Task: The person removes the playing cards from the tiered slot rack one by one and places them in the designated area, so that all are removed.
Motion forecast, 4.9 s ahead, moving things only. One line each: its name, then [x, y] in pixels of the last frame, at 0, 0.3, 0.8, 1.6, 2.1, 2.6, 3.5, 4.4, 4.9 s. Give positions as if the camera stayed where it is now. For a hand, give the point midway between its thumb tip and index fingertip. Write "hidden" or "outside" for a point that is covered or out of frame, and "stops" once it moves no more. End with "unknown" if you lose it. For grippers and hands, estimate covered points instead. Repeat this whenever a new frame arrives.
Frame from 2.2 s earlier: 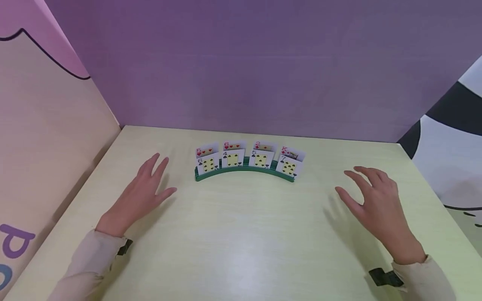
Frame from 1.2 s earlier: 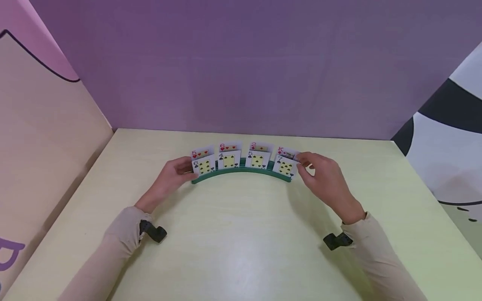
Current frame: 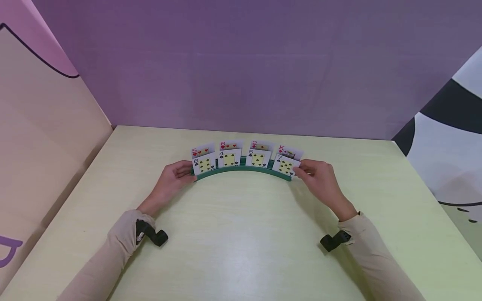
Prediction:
seven of spades card: [285, 167] [286, 167] [290, 165] [308, 152] [323, 139] [328, 139] [317, 160] [310, 166] [309, 165]
right hand: [301, 169] [302, 167] [306, 163] [326, 148] [341, 136] [342, 134] [332, 154] [325, 159] [324, 158]

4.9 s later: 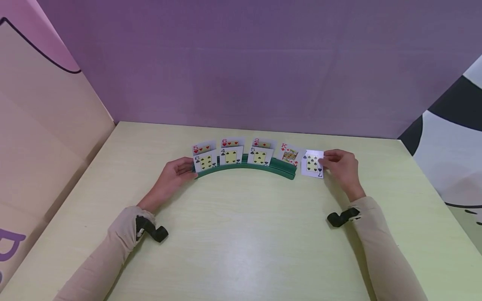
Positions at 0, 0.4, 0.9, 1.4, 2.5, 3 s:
right hand: [328, 157] [330, 155] [330, 151] [326, 143] [314, 137] [287, 146]

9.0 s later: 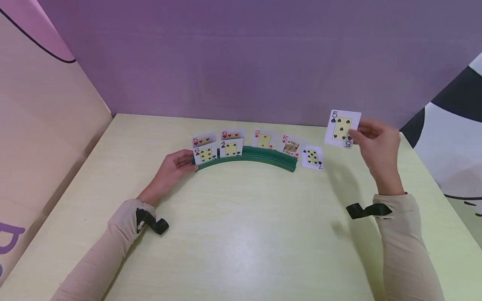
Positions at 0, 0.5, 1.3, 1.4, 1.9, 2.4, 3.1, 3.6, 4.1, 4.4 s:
five of spades card: [342, 129] [345, 140] [345, 155] [343, 156] [342, 158] stops
right hand: [357, 128] [361, 136] [357, 152] [356, 153] [355, 156] [355, 156] [359, 153] [357, 148] [346, 140] [337, 134]

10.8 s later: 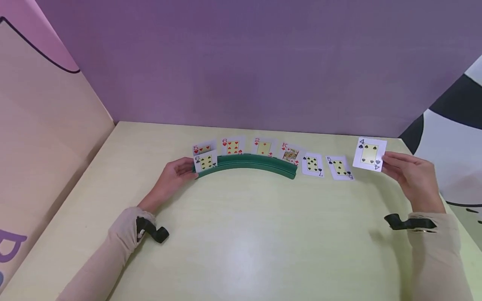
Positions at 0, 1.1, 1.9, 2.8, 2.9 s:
four of spades card: [369, 154] [372, 170] [373, 177] stops
right hand: [386, 153] [389, 169] [394, 164] [361, 149] [359, 148]

